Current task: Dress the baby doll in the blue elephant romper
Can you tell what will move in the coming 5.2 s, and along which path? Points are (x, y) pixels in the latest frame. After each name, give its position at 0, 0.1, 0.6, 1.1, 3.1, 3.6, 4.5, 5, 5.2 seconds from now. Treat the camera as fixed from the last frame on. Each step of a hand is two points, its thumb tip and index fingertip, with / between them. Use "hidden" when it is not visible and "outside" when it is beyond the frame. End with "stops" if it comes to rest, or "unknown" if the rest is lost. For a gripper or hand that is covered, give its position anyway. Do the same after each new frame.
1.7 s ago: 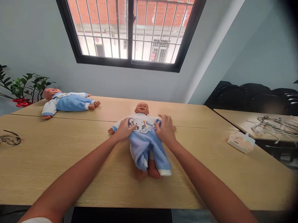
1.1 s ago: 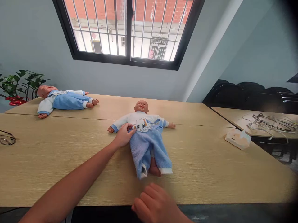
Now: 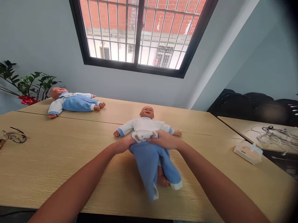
blue elephant romper: (152, 157) (155, 159) (155, 156) (153, 155) (150, 198) (145, 193) (136, 183) (136, 182) (136, 180)
left hand: (142, 143)/(138, 146) (142, 146)/(136, 149) (145, 154)/(149, 153) (140, 141)/(148, 144) outside unknown
right hand: (146, 140)/(147, 141) (148, 136)/(148, 140) (154, 143)/(146, 139) (153, 150)/(145, 139) (140, 151)/(142, 149) (155, 136)/(150, 134) (139, 152)/(141, 137) (135, 152)/(132, 148) (136, 150)/(134, 144)

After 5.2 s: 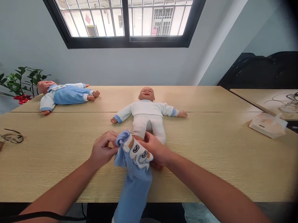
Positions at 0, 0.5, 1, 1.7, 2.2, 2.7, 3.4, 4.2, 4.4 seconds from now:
blue elephant romper: (136, 172) (134, 166) (141, 138) (150, 136) (153, 138) (149, 139) (152, 140) stops
left hand: (123, 144)/(114, 148) (133, 150)/(129, 134) (120, 139)/(116, 127) (134, 138)/(131, 131) (155, 132)/(158, 114) (140, 120)/(146, 122) (155, 133)/(155, 131) (151, 118)/(155, 122) (155, 137)/(158, 131)
right hand: (133, 139)/(132, 133) (136, 134)/(138, 129) (159, 116)/(156, 116) (157, 123)/(157, 110) (169, 128)/(163, 130) (157, 131)/(153, 127) (164, 125)/(159, 125) (156, 135)/(152, 132) (165, 123)/(158, 123)

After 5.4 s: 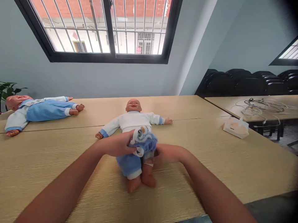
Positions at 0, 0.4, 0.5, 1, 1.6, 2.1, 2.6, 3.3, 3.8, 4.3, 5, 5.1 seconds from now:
blue elephant romper: (137, 152) (137, 153) (138, 154) (142, 158) (147, 160) (154, 154) (152, 154) (149, 140) (147, 144) (148, 148) (143, 145) (143, 146)

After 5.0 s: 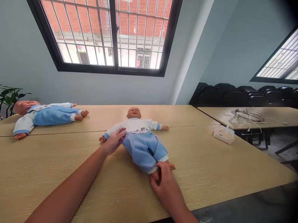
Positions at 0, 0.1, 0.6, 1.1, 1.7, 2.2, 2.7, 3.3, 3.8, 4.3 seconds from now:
baby doll in white top: (137, 132) (137, 132) (137, 132) (138, 132) (136, 132) (137, 135) (136, 135) (136, 136) (134, 136) (132, 139)
blue elephant romper: (145, 147) (145, 148) (145, 148) (145, 145) (144, 144) (144, 147) (141, 152) (145, 157) (140, 157) hidden
left hand: (127, 132)/(127, 131) (129, 139)/(130, 137) (129, 150)/(129, 148) (128, 134)/(133, 138) (129, 145)/(132, 140) (122, 138)/(121, 140) (123, 143)/(119, 137) (154, 205)/(165, 197) (148, 207)/(151, 208) (128, 210)/(122, 201)
right hand: (155, 175)/(154, 165) (156, 174)/(155, 167) (161, 165)/(163, 163) (160, 163)/(160, 160) (163, 160)/(161, 159) (168, 185)/(170, 177) (141, 202)/(143, 199) outside/(146, 222) (155, 152)/(150, 153) unknown

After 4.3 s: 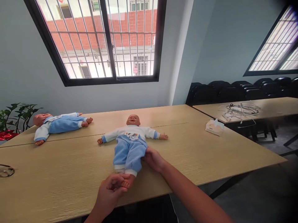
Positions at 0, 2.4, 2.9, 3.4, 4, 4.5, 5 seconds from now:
baby doll in white top: (131, 138) (138, 139) (138, 139) (138, 139) (138, 139) (141, 141) (141, 138)
left hand: (126, 186)/(122, 182) (129, 150)/(131, 151) (120, 140)/(121, 138) (118, 140)/(118, 138) (119, 139)/(118, 137) (120, 143)/(119, 140) (120, 140)/(119, 139)

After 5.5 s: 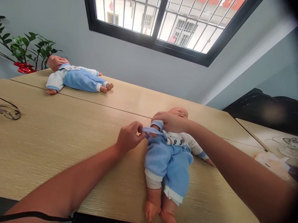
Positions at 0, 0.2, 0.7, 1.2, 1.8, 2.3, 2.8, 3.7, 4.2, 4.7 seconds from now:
baby doll in white top: (171, 141) (171, 145) (168, 148) (168, 147) (164, 144) (163, 144) (164, 147) (164, 150) (168, 151) (173, 154)
blue elephant romper: (169, 162) (168, 167) (164, 172) (164, 172) (162, 167) (161, 165) (160, 162) (160, 172) (158, 172) (166, 175)
left hand: (140, 132)/(140, 132) (141, 130)/(140, 129) (142, 130)/(139, 132) (145, 133)/(135, 139) (145, 144)/(135, 149) (134, 133)/(122, 140) (133, 131)/(122, 138) (133, 132)/(123, 140) (133, 134)/(123, 140) unknown
right hand: (164, 126)/(151, 127) (160, 132)/(147, 134) (147, 127)/(151, 130) (141, 125)/(148, 130) (144, 119)/(147, 124) unknown

